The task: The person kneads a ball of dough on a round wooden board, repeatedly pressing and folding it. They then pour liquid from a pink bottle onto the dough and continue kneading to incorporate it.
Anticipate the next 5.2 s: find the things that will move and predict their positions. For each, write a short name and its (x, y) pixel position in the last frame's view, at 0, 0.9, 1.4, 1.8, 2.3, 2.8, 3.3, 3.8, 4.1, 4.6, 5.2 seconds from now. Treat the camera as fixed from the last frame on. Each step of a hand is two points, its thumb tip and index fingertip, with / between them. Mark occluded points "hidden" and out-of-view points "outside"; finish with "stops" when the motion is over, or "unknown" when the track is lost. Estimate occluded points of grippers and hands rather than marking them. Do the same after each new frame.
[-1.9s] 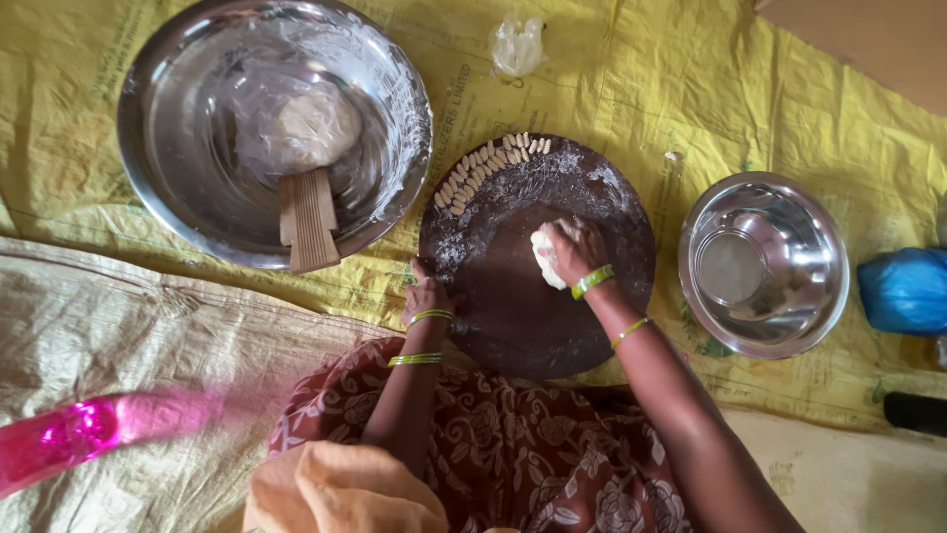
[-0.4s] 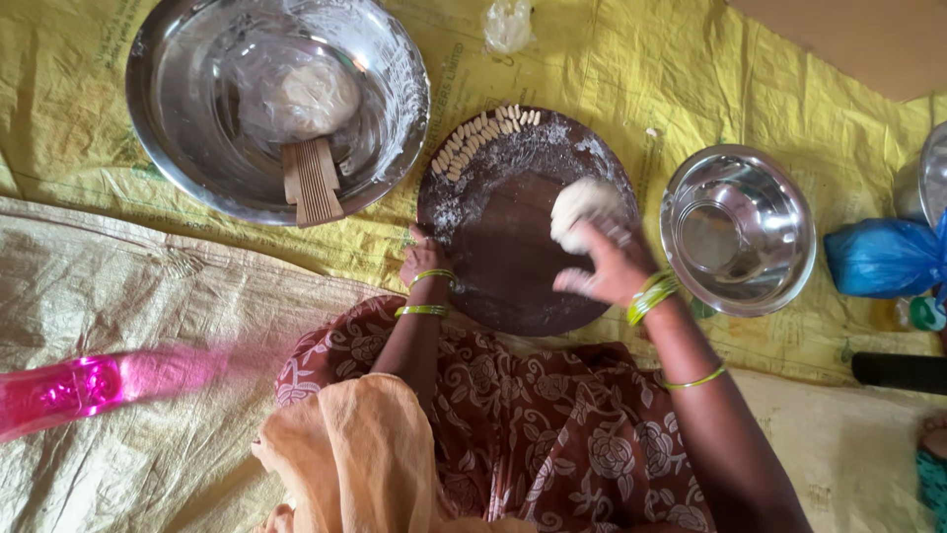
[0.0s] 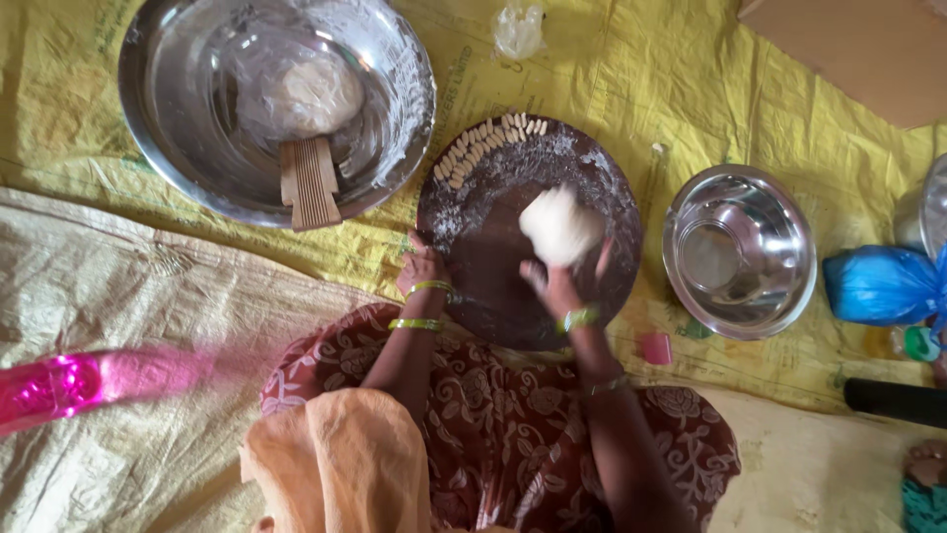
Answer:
white dough ball: (561, 227) (496, 243) (516, 289) (535, 266) (558, 240) (555, 235) (555, 235) (546, 237) (536, 234) (530, 235) (539, 241)
pink plastic bottle: (41, 389) (41, 389) (41, 389) (41, 389) (41, 389) (41, 389) (41, 389) outside (5, 416) (68, 414) (484, 198)
left hand: (460, 267)/(405, 229) (452, 271)/(414, 235) (460, 268)/(410, 229) (471, 264)/(412, 226) (467, 272)/(409, 233) (303, 319)/(287, 290) (61, 468)/outside (29, 389)/outside (35, 404)/outside (112, 369)/outside (523, 240)/(481, 172)
right hand: (534, 264)/(565, 230) (493, 225)/(503, 221) (520, 246)/(523, 246) unknown

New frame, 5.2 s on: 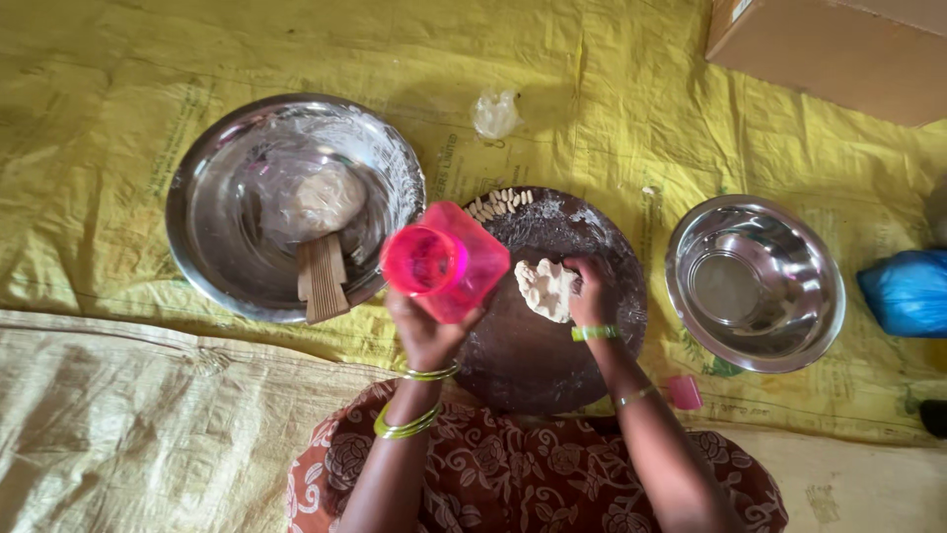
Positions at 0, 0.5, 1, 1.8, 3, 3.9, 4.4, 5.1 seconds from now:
white dough ball: (546, 289) (544, 275) (541, 270) (563, 283) (555, 289) stops
pink plastic bottle: (450, 264) (466, 243) (464, 255) (476, 275) (483, 267) (460, 352) (452, 342) (446, 341)
left hand: (489, 295)/(441, 242) (495, 276)/(445, 227) (499, 286)/(441, 235) (502, 302)/(445, 251) (499, 302)/(437, 240) (466, 372)/(469, 307) (459, 337)/(480, 297) (454, 326)/(480, 295)
right hand: (568, 277)/(563, 261) (548, 285)/(542, 254) (552, 298)/(543, 251) (545, 308)/(534, 291) (515, 317)/(515, 289) (580, 297)/(573, 297) (575, 290)/(572, 286) (568, 295)/(563, 292)

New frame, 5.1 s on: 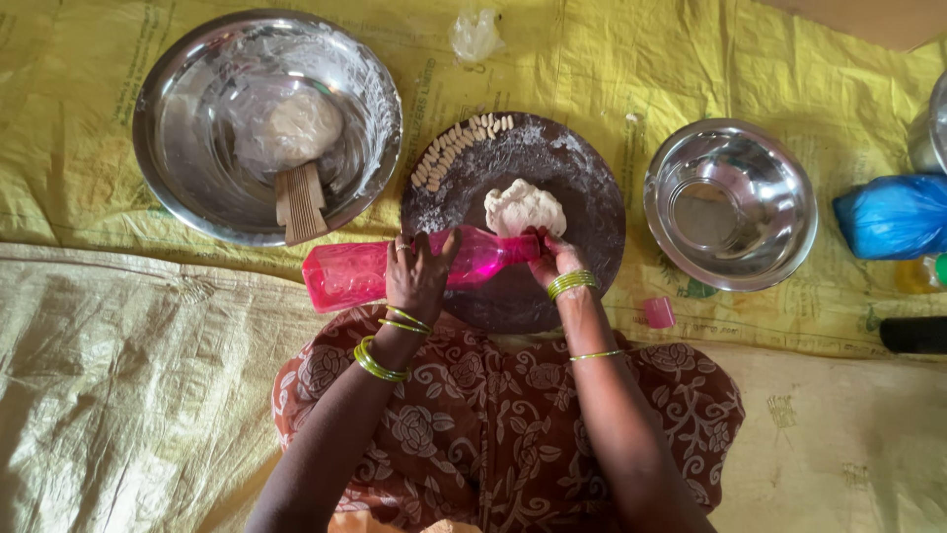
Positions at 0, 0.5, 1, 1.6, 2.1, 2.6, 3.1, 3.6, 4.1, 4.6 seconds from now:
white dough ball: (524, 210) (524, 210) (524, 210) (524, 210) (524, 210) (524, 210) (547, 216) (525, 195) (526, 201) (536, 211)
pink plastic bottle: (422, 265) (420, 266) (419, 266) (425, 256) (422, 243) (423, 235) (422, 216) (424, 190) stops
left hand: (430, 253)/(455, 220) (431, 259)/(456, 225) (427, 266)/(456, 226) (434, 262)/(446, 214) (444, 265)/(407, 199) (441, 262)/(394, 201) (445, 243)/(390, 178) (444, 216)/(386, 151) (446, 229)/(385, 163) (446, 221)/(388, 158)
right hand: (548, 232)/(543, 228) (545, 237)/(538, 232) (544, 239)/(541, 234) (540, 218)/(535, 216) (568, 192)/(553, 189) (591, 196)/(579, 190) (496, 198)/(542, 170) (522, 237)/(557, 199) (467, 244)/(496, 203) (562, 186)/(593, 163)

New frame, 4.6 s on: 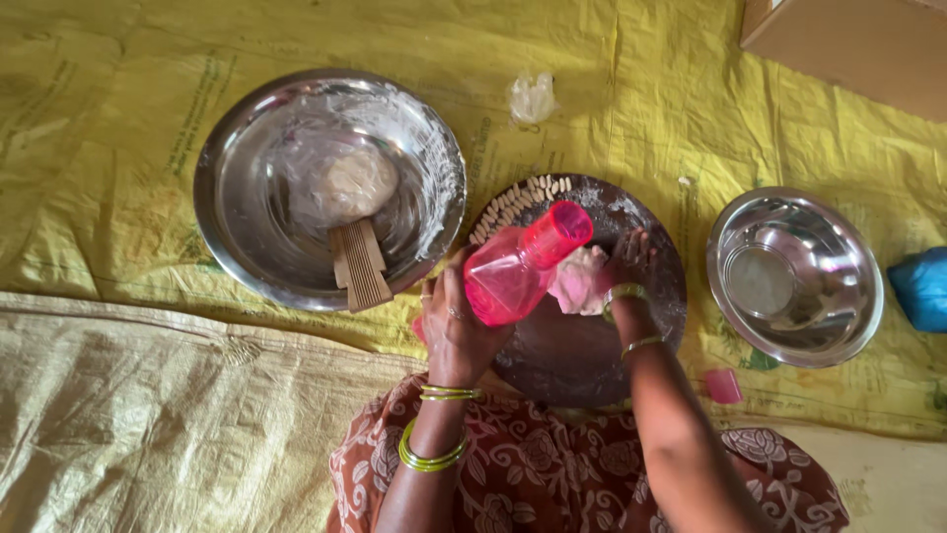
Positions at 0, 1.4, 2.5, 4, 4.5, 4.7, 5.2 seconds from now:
white dough ball: (583, 280) (593, 277) (595, 279) (656, 227) (567, 305) (593, 305) (589, 299)
pink plastic bottle: (500, 278) (497, 290) (489, 300) (488, 281) stops
left hand: (517, 303)/(465, 242) (510, 322)/(456, 259) (506, 337)/(449, 270) (503, 311)/(447, 252) stops
right hand: (598, 249)/(628, 227) (509, 294)/(525, 260) (526, 298)/(546, 262) (658, 243)/(663, 237) (577, 302)/(582, 286) (621, 304)/(631, 295) (569, 350)/(555, 318)

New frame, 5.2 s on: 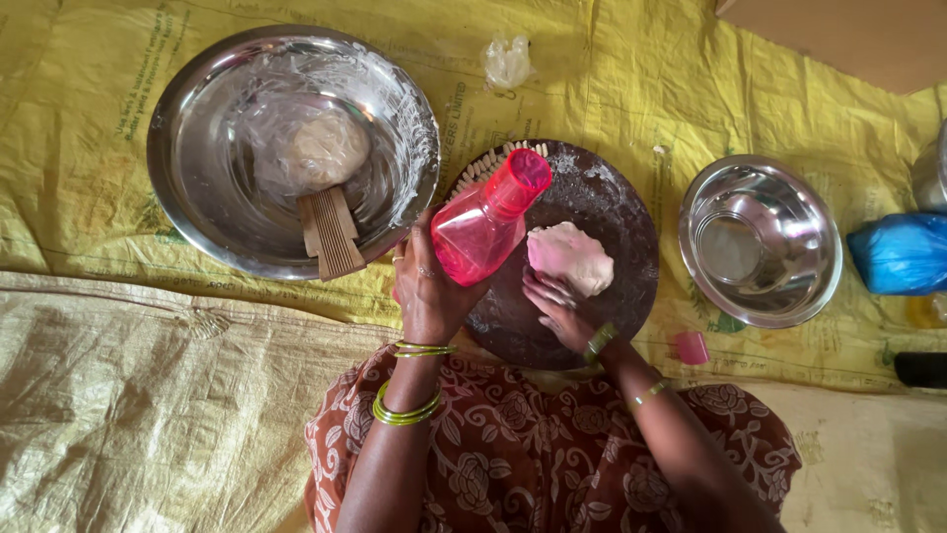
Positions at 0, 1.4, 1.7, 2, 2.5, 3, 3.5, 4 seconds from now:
white dough ball: (570, 258) (551, 263) (552, 272) (567, 283) (563, 256) (540, 271) (566, 245) (558, 250)
right hand: (547, 314)/(534, 283) (559, 283)/(558, 250) (564, 284)/(562, 270) (574, 267)/(555, 263) (552, 275)/(553, 220) (541, 278)/(541, 246) (569, 240)/(577, 226) (574, 291)/(568, 285)

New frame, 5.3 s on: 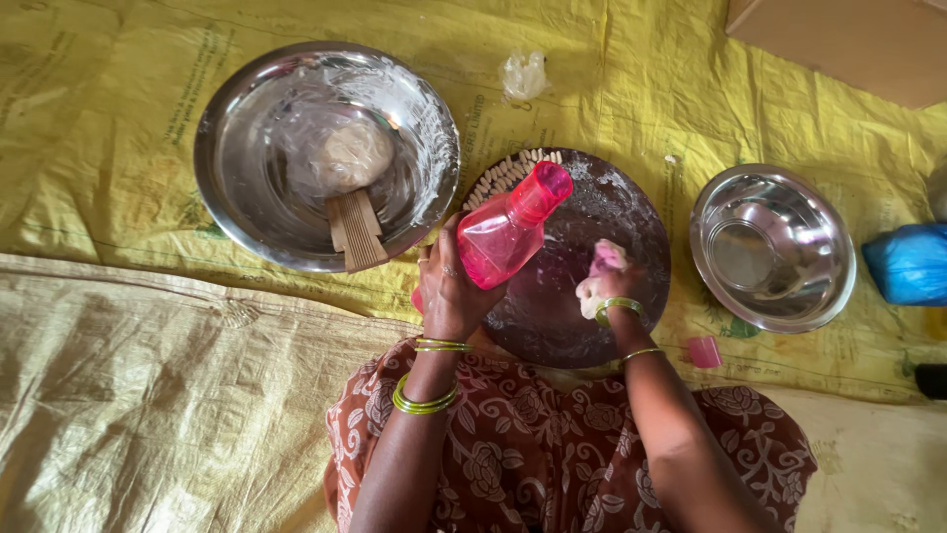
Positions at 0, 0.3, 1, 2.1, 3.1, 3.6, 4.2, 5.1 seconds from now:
white dough ball: (601, 277) (596, 234) (572, 268) (563, 289) (595, 272) (574, 305) (586, 281) (567, 281)
left hand: (509, 271)/(459, 210) (511, 272)/(461, 212) (513, 266)/(465, 206) (514, 278)/(467, 216) (519, 264)/(468, 202) (515, 275)/(469, 215) (514, 277)/(468, 214) (521, 299)/(472, 221)
right hand: (600, 261)/(609, 259) (577, 240)/(588, 226) (577, 291)/(596, 248) (569, 286)/(571, 269) (537, 257)/(541, 253) (566, 270)/(579, 265) (580, 319)/(583, 313) (553, 290)/(558, 245)

